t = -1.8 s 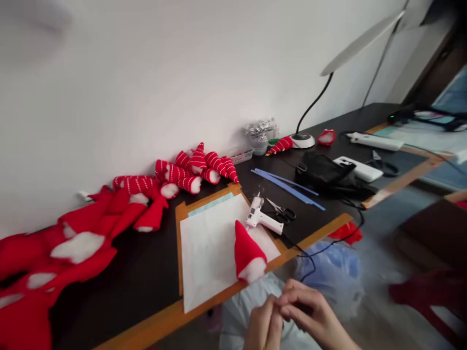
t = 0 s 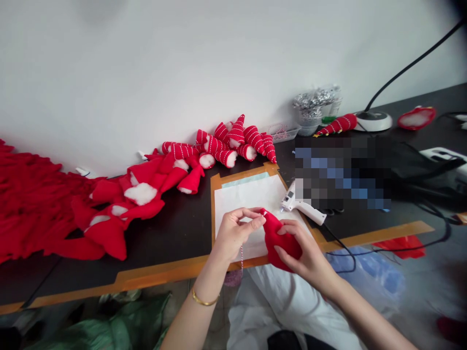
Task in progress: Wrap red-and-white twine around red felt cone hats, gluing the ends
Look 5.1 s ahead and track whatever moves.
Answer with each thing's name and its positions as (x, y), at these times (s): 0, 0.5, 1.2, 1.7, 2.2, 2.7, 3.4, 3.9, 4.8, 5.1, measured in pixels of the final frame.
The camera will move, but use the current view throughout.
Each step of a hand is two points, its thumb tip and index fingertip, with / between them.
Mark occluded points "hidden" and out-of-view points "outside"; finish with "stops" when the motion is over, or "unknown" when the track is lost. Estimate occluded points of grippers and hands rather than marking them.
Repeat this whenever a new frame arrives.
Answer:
white hot glue gun: (300, 204) (300, 204) (317, 189) (328, 241) (323, 239) (327, 240) (322, 238) (323, 238) (326, 240) (326, 241)
right hand: (278, 247)/(277, 235) (277, 247)/(278, 236) (307, 203)/(305, 201) (310, 247)/(313, 251) (306, 246)/(308, 248) (309, 248)/(310, 249) (307, 247)/(311, 252) (305, 246)/(307, 247) stops

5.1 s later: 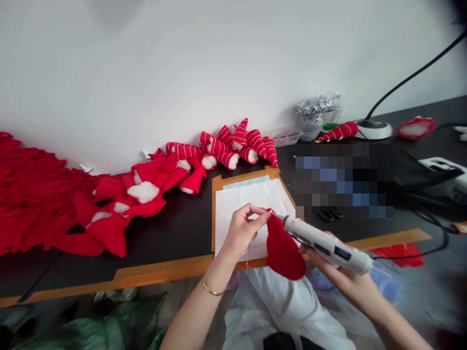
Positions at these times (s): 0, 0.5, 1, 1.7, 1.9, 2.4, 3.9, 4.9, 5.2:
right hand: (306, 252)/(306, 250) (309, 254)/(303, 251) (309, 252)/(305, 252) (308, 251)/(307, 254) (308, 251)/(308, 255) (311, 252)/(313, 261) (311, 249)/(312, 258) stops

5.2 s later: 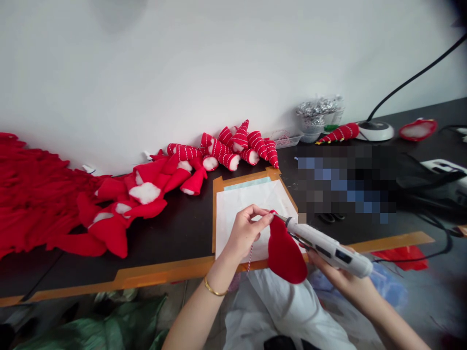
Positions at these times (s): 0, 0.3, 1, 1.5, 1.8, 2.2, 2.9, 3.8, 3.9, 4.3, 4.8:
red felt cone hat: (285, 254) (285, 254) (286, 254) (286, 254) (286, 254) (286, 255) (285, 255) (291, 286) (304, 302) (298, 307) (289, 308)
white hot glue gun: (328, 247) (328, 247) (329, 248) (332, 249) (328, 247) (330, 247) (328, 246) (293, 204) stops
red-and-white twine: (250, 258) (250, 258) (251, 258) (251, 258) (251, 258) (251, 259) (251, 258) (284, 246) (288, 245) (304, 239) (297, 248)
left hand: (274, 215)/(266, 220) (274, 215)/(266, 220) (274, 215)/(266, 220) (275, 214)/(266, 220) (275, 215)/(266, 220) (276, 215)/(266, 220) (275, 214)/(265, 221) (277, 239)/(264, 246) (291, 246)/(279, 248) (265, 251)/(271, 240) (292, 333)/(295, 288)
right hand: (311, 253)/(312, 259) (311, 253)/(314, 261) (311, 253)/(312, 259) (312, 253)/(310, 256) (311, 252)/(313, 261) (311, 251)/(313, 258) (311, 254)/(309, 252) (291, 245)/(276, 218) (297, 269)/(277, 231) (303, 259)/(287, 231) (296, 237)/(282, 267)

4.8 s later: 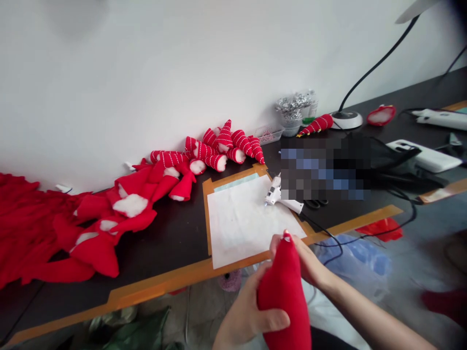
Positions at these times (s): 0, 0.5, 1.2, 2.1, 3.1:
red felt cone hat: (284, 295) (254, 238) (267, 226) (263, 226) (263, 226)
red-and-white twine: (287, 237) (259, 223) (252, 226) (254, 234) (267, 209)
left hand: (287, 317)/(289, 275) (259, 242)/(244, 229) (261, 226)/(256, 224) (257, 238)/(251, 231) (272, 225)/(266, 214)
right hand: (285, 227)/(275, 258) (267, 235)/(273, 256) (262, 233)/(263, 247) (263, 239)/(267, 253) (269, 218)/(268, 223)

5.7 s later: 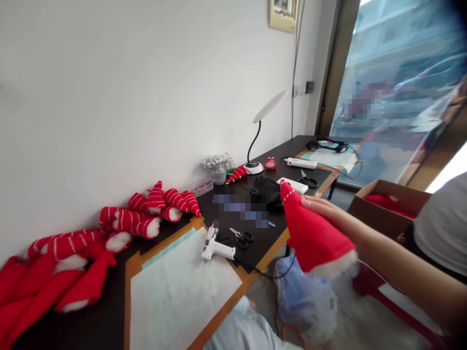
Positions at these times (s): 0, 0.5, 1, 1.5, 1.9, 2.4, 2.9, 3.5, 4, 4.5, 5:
red felt cone hat: (315, 236) (228, 323) (201, 310) (201, 317) (197, 319) (199, 321) (192, 311) (190, 319) outside outside outside
red-and-white twine: (287, 195) (216, 282) (191, 301) (193, 304) (192, 306) (188, 306) (186, 302) (185, 300) outside (197, 329) (180, 317)
right hand: (295, 198)/(293, 208) (215, 288)/(226, 291) (200, 313)/(210, 339) (199, 307)/(211, 330) (199, 308)/(210, 325) (196, 299)/(203, 309) (190, 312)/(199, 327) (194, 299)/(200, 310) (185, 340)/outside (181, 314)/(180, 320) (191, 313)/(173, 317)

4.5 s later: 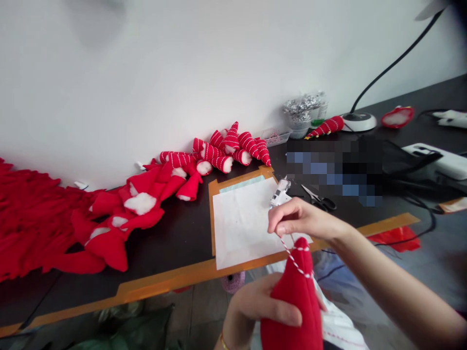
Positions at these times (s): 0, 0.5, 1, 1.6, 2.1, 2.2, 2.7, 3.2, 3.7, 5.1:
red felt cone hat: (294, 301) (277, 291) (282, 286) (294, 294) (267, 236) (262, 232) (260, 241) (267, 237) (270, 235) (267, 224)
red-and-white twine: (290, 255) (268, 236) (266, 228) (295, 279) (261, 217) (258, 221) (250, 227) (245, 234) (251, 239) (260, 249)
left hand: (304, 309)/(314, 293) (282, 323)/(299, 283) (291, 289)/(290, 264) (314, 332)/(314, 303) (275, 228)/(264, 219) (274, 225)/(269, 221) (243, 236)/(235, 224) (251, 235)/(247, 233) (247, 240)/(241, 239) (271, 217)/(269, 213)
right hand: (275, 235)/(270, 239) (282, 239)/(258, 233) (271, 228)/(272, 244) (278, 264)/(286, 278) (270, 216)/(282, 233) (265, 223)/(270, 238) (258, 229)/(260, 237) (251, 240)/(253, 249) (256, 245)/(255, 249) (267, 251)/(272, 257)

